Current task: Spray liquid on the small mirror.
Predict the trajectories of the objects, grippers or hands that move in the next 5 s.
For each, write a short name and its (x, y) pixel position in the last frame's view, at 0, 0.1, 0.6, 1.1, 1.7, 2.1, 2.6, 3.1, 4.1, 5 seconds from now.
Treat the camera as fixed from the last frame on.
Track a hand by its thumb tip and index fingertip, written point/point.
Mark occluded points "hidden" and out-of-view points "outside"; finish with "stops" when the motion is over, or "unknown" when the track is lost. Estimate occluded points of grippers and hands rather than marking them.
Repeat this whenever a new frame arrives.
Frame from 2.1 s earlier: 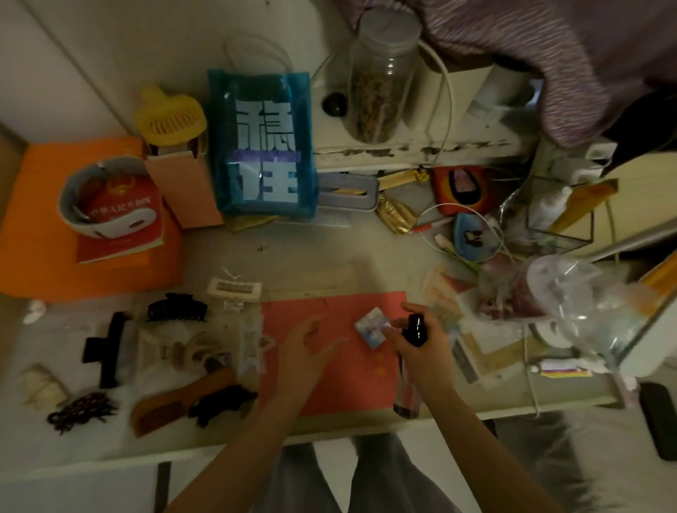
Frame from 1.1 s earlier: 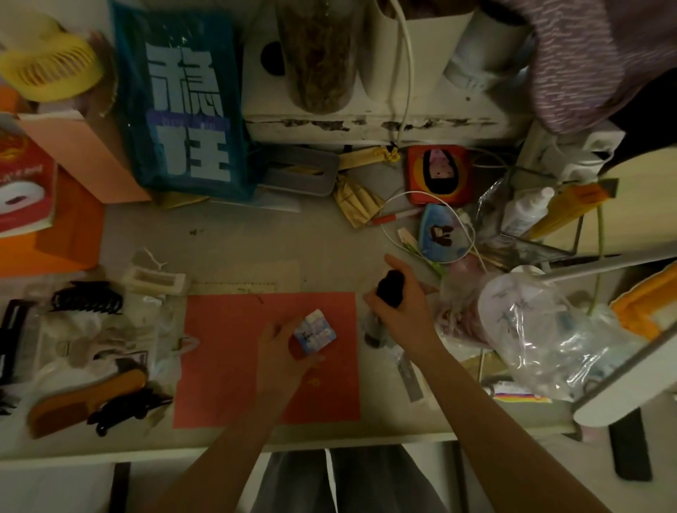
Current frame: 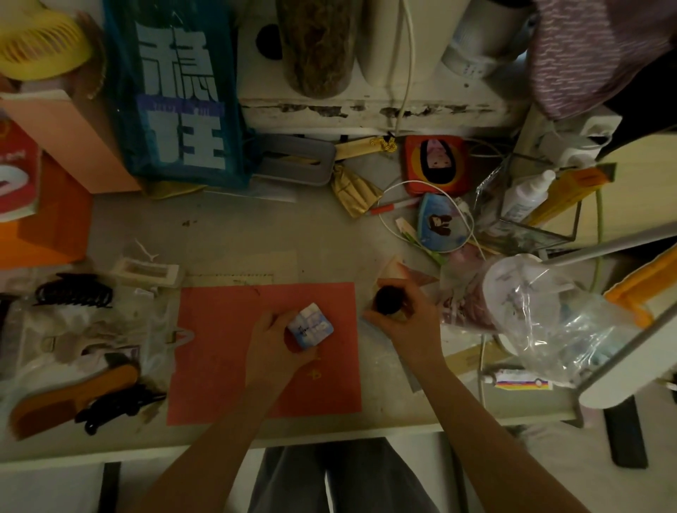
small folding compact mirror: (310, 326) (303, 323) (283, 288) (330, 221) (381, 171) (376, 172) (371, 202) (366, 184) (355, 135) (336, 146)
left hand: (315, 348)/(294, 309) (311, 345)/(289, 312) (294, 311)/(278, 288) (335, 255)/(324, 233) (378, 233)/(385, 234) (327, 260)/(340, 63) (373, 305)/(478, 31) (332, 256)/(364, 28) (252, 208)/outside (224, 247)/(187, 19)
right hand: (363, 312)/(380, 285) (362, 313)/(381, 284) (373, 331)/(402, 279) (337, 291)/(375, 187) (343, 233)/(394, 87) (359, 217)/(368, 108) (357, 184)/(316, 167) (400, 161)/(321, 146) (447, 238)/outside unknown

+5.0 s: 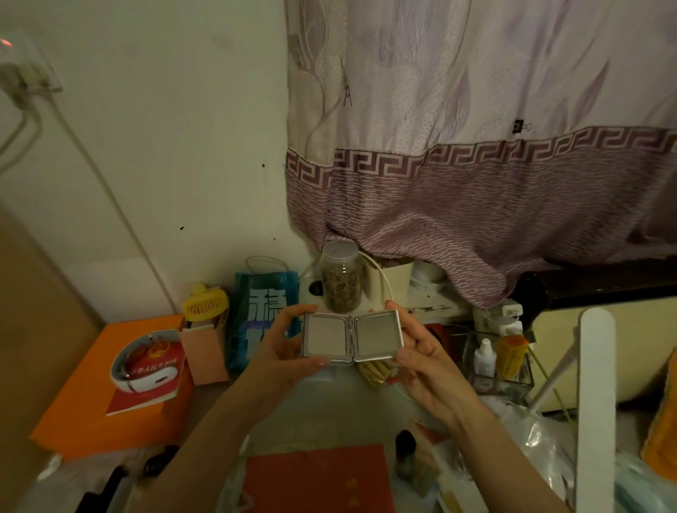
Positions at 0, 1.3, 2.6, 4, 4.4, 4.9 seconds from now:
small folding compact mirror: (352, 336) (344, 406) (328, 309) (325, 170) (333, 175) (330, 178)
spray bottle with black nozzle: (405, 454) (404, 447) (410, 322) (434, 179) (419, 189) (407, 198)
left hand: (323, 368)/(317, 313) (343, 437)/(324, 393) (309, 335)/(296, 293) (310, 204)/(284, 143) (317, 209)/(292, 148) (315, 213)/(291, 151)
right hand: (394, 365)/(377, 308) (391, 462)/(406, 424) (409, 295)/(402, 278) (385, 189)/(396, 126) (369, 198)/(380, 130) (359, 198)/(367, 149)

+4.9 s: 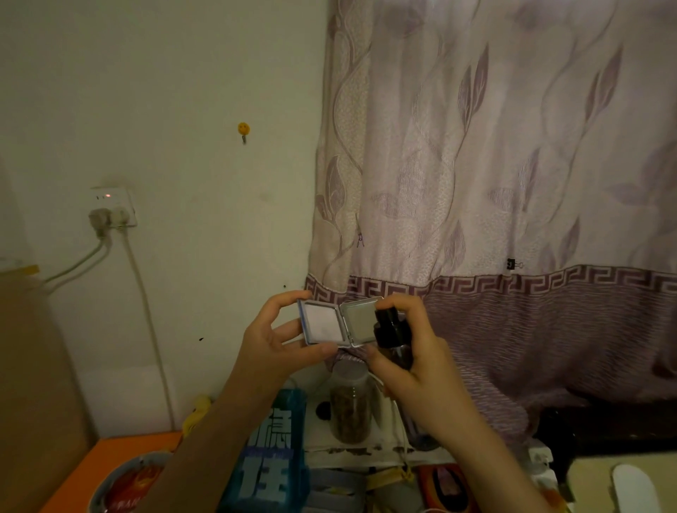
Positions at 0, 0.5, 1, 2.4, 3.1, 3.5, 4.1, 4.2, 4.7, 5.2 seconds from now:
small folding compact mirror: (343, 323) (345, 342) (353, 370) (372, 385) (375, 391) (375, 393) (368, 395) (362, 395) (342, 364) (345, 362)
spray bottle with black nozzle: (403, 365) (437, 381) (432, 401) (420, 416) (420, 427) (423, 428) (418, 412) (417, 410) (404, 403) (406, 405)
left hand: (328, 352)/(312, 300) (325, 369)/(310, 318) (329, 392)/(319, 341) (369, 400)/(361, 338) (379, 391)/(382, 347) (366, 382)/(373, 355) (354, 384)/(353, 355) (348, 382)/(348, 357) (329, 359)/(324, 337) (330, 356)/(324, 333)
right hand: (366, 345)/(372, 311) (399, 357)/(448, 290) (401, 379)/(424, 326) (390, 402)/(408, 340) (392, 407)/(408, 349) (386, 410)/(405, 355) (393, 384)/(403, 343) (389, 382)/(404, 339) (370, 382)/(382, 335) (372, 380)/(381, 352)

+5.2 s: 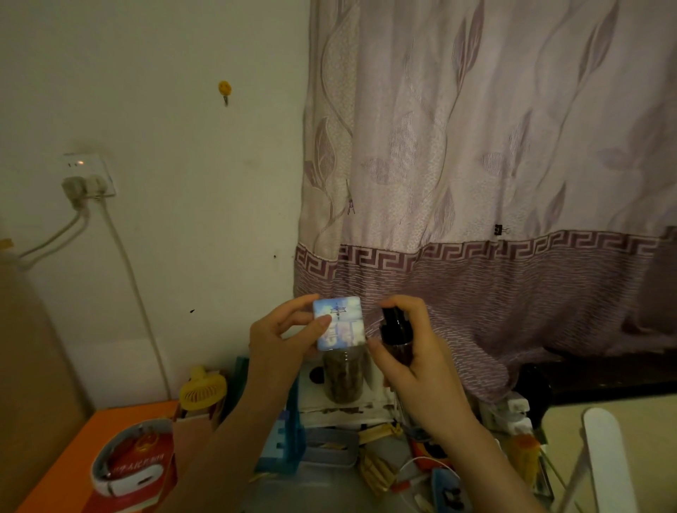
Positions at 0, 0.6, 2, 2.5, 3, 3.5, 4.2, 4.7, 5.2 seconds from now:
small folding compact mirror: (340, 323) (334, 320) outside outside outside outside outside outside outside
spray bottle with black nozzle: (401, 358) (406, 383) outside outside outside outside outside outside outside
left hand: (325, 318)/(318, 295) (321, 317)/(313, 295) outside/(291, 488) outside outside outside outside outside outside
right hand: (367, 337)/(376, 309) (374, 366)/(383, 343) outside/(340, 459) outside outside outside outside outside outside

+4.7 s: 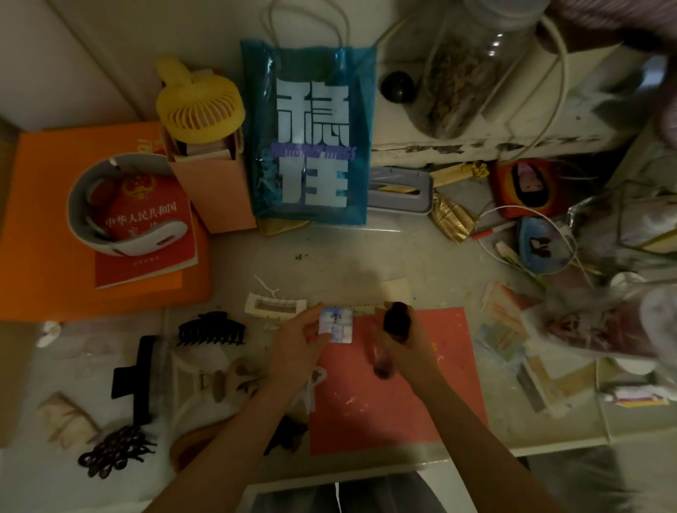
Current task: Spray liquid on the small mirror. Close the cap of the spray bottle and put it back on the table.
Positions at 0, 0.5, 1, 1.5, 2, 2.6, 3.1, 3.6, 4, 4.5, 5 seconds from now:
small folding compact mirror: (336, 325) (339, 325) (349, 331) (335, 326) stops
spray bottle with black nozzle: (390, 341) (501, 323) (503, 340) (498, 335) stops
clear plastic bottle cap: hidden hidden hidden hidden hidden hidden hidden (85, 368) (76, 369) (59, 370) (217, 361)
left hand: (325, 334)/(327, 306) (356, 337)/(355, 314) (374, 348)/(369, 304) (373, 356)/(375, 315) (313, 386)/(302, 340) (86, 433)/(52, 395) (54, 417)/(42, 375) (87, 374)/(76, 340) (81, 371)/(78, 351) (68, 376)/(78, 368) (236, 373)/(230, 341)
right hand: (373, 327)/(384, 307) (482, 320)/(500, 300) (487, 342)/(505, 326) (486, 376)/(518, 354) (391, 381)/(392, 335) (165, 409)/(153, 364) (106, 425)/(112, 372) (139, 419)/(153, 371) (152, 419)/(171, 374) (182, 410)/(211, 370) (340, 405)/(363, 372)

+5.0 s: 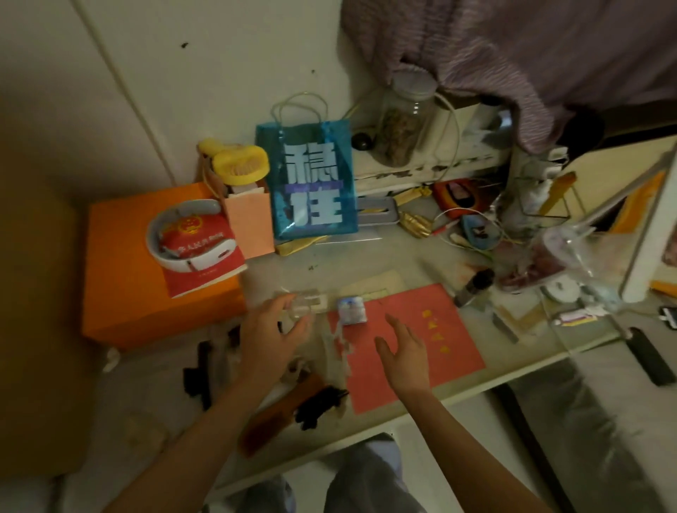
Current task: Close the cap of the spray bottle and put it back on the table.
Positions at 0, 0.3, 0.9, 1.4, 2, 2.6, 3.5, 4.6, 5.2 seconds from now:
spray bottle with black nozzle: (474, 288) (474, 288) (474, 288) (472, 289) (471, 253) (487, 221) (520, 201) (405, 249) (225, 330)
clear plastic bottle cap: (293, 309) (381, 298) (431, 281) (439, 260) (481, 192) (521, 148) (564, 119) (414, 197) (205, 303)
left hand: (307, 314)/(298, 296) (393, 298)/(379, 290) (444, 283)/(426, 271) (449, 263)/(437, 247) (476, 195)/(480, 174) (514, 144)/(515, 128) (563, 111)/(598, 83) (413, 198)/(420, 174) (159, 350)/(135, 321)
right hand: (378, 338)/(387, 316) (455, 324)/(461, 306) (479, 296)/(493, 276) (473, 290)/(478, 277) (472, 246)/(470, 230) (495, 191)/(500, 145) (541, 163)/(554, 99) (403, 237)/(398, 179) (208, 326)/(198, 286)

